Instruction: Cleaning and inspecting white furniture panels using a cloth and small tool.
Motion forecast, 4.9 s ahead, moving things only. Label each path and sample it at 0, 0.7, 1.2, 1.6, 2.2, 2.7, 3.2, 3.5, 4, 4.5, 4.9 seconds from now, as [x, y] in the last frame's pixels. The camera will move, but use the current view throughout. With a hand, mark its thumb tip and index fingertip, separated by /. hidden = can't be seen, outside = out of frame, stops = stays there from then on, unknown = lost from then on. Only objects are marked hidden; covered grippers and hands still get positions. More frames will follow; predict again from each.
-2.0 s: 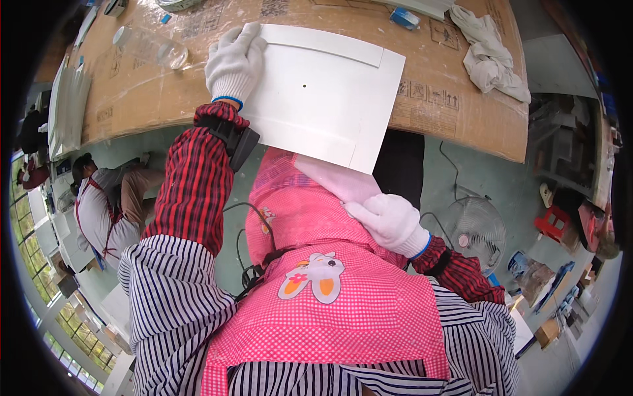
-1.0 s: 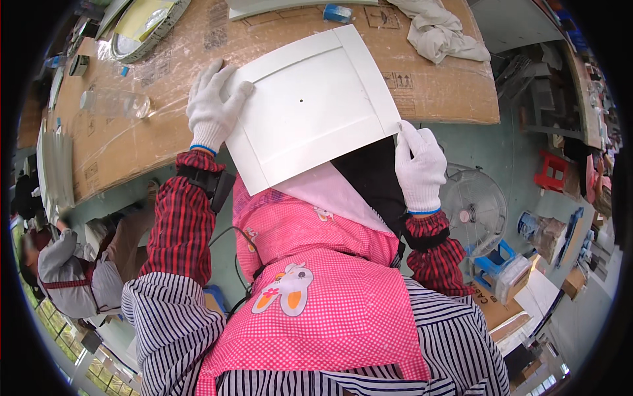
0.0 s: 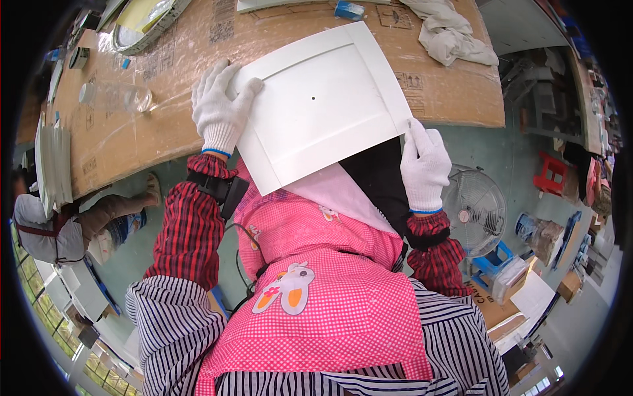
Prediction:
white framed furniture panel: [314, 98] [314, 98] [315, 98] [315, 99] [317, 98] [318, 98] [323, 95] stops
small metal scraper blade: [408, 124] [412, 118] [397, 131] [402, 132] [404, 133] [326, 152] [317, 148] [306, 159] [287, 177] [347, 141] [303, 163]
right hand: [407, 136]/[409, 122] [410, 129]/[411, 113] [398, 143]/[399, 127] [403, 144]/[404, 127] [406, 141]/[406, 128] [349, 158]/[340, 141] [338, 153]/[326, 134] [326, 158]/[313, 141] [311, 179]/[297, 165] [354, 156]/[344, 141] [323, 171]/[312, 158]

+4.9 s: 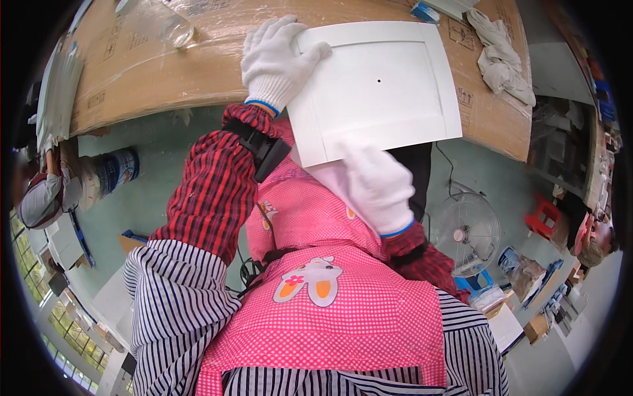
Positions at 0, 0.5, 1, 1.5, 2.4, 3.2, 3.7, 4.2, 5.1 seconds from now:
white framed furniture panel: [379, 80] [382, 82] [384, 81] [384, 82] [323, 55] [321, 56] [326, 57] [328, 56] [332, 56]
small metal scraper blade: [341, 147] [333, 158] [334, 157] [352, 139] [432, 136] [394, 103] [360, 123] [398, 103] [325, 143]
left hand: [324, 48]/[297, 24] [327, 48]/[299, 26] [330, 47]/[301, 24] [329, 47]/[301, 25] [295, 108]/[252, 86] [288, 24]/[264, 4] [287, 22]/[268, 2] [286, 23]/[268, 4] [287, 26]/[271, 7]
right hand: [359, 159]/[352, 144] [343, 174]/[336, 152] [345, 171]/[337, 152] [356, 154]/[351, 135] [435, 146]/[435, 134] [393, 119]/[393, 104] [378, 130]/[374, 107] [397, 120]/[395, 98] [345, 155]/[335, 136]

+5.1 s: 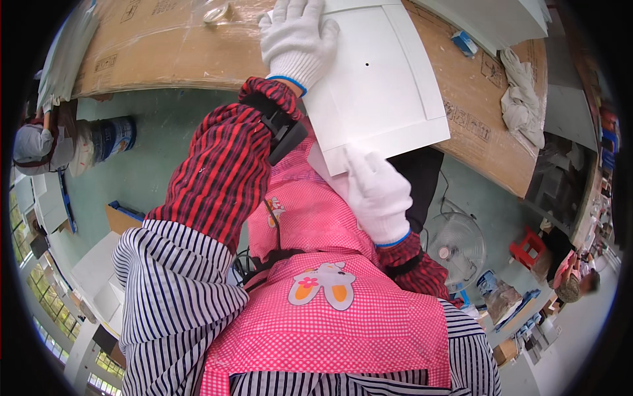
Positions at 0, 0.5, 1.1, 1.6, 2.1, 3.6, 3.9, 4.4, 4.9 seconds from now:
small metal scraper blade: [345, 150] [441, 120] [435, 123] [420, 123] [424, 132] [341, 149] [323, 157] [329, 155] [331, 155]
right hand: [363, 165]/[357, 145] [431, 134]/[435, 118] [433, 134]/[437, 119] [417, 138]/[420, 121] [423, 144]/[427, 130] [352, 164]/[349, 144] [338, 173]/[330, 151] [342, 172]/[333, 151] [342, 169]/[334, 150]

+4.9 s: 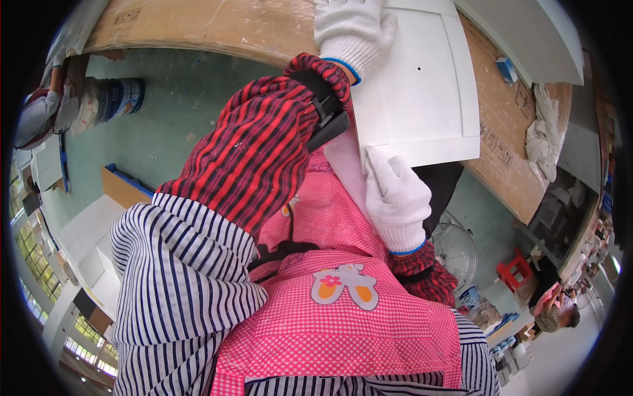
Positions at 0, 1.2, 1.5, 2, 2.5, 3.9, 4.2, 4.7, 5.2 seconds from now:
white framed furniture panel: [419, 69] [417, 69] [417, 69] [417, 70] [423, 70] [424, 78] [448, 105] [443, 107] [446, 111]
small metal scraper blade: [367, 152] [432, 140] [457, 139] [457, 138] [364, 154] [463, 168] [482, 186] [460, 169] [473, 165]
left hand: [390, 17]/outside [388, 17]/outside [387, 17]/outside [388, 17]/outside [393, 18]/outside [374, 23]/[354, 4] [382, 99]/[345, 53] [411, 53]/[409, 19] [412, 56]/[405, 24]
right hand: [374, 168]/[371, 147] [434, 151]/[438, 135] [449, 150]/[457, 136] [449, 148]/[454, 133] [369, 173]/[367, 148] [459, 177]/[467, 166] [476, 192]/[484, 184] [454, 181]/[460, 165] [469, 176]/[476, 165]

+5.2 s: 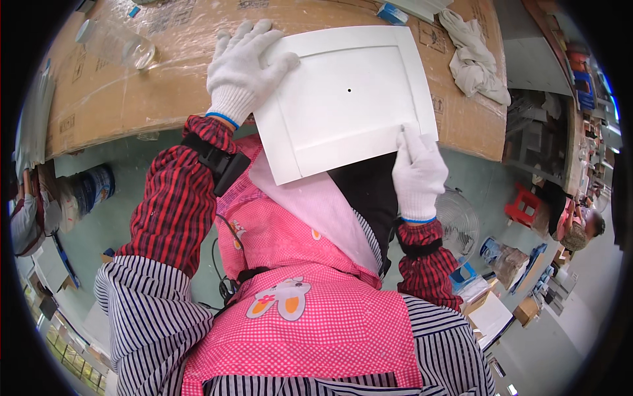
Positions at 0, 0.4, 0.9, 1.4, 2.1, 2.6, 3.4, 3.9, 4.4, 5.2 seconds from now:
small metal scraper blade: [402, 128] [399, 125] [397, 127] [364, 141] [358, 142] [349, 153] [355, 144] [358, 142] [343, 153] [348, 156]
right hand: [403, 141]/[405, 126] [406, 134]/[408, 119] [388, 140]/[387, 124] [366, 153]/[365, 135] [359, 156]/[356, 137] [355, 165]/[351, 144] [360, 158]/[357, 137] [360, 159]/[356, 138] [350, 166]/[344, 145] [356, 164]/[349, 145]

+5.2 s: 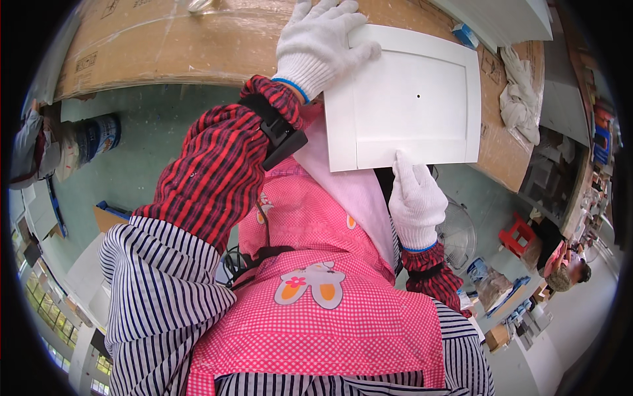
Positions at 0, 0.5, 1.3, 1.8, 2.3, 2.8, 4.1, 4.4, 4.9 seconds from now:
white framed furniture panel: [418, 96] [418, 94] [419, 93] [421, 94] [419, 90] [410, 86] [329, 98] [351, 106] [364, 141]
small metal scraper blade: [397, 155] [406, 142] [359, 160] [334, 149] [418, 127] [472, 127] hidden hidden hidden
left hand: [372, 46]/[357, 16] [372, 46]/[358, 17] [372, 46]/[358, 17] [372, 45]/[359, 16] [373, 44]/[359, 17] [310, 17]/[321, 22] [296, 179]/[313, 162] stops
right hand: [401, 165]/[401, 146] [406, 161]/[405, 141] [360, 177]/[359, 157] [349, 169]/[344, 148] [418, 142]/[421, 126] [470, 135]/[476, 126] [453, 163]/[434, 155] [433, 166]/[417, 161] [437, 170]/[427, 162]

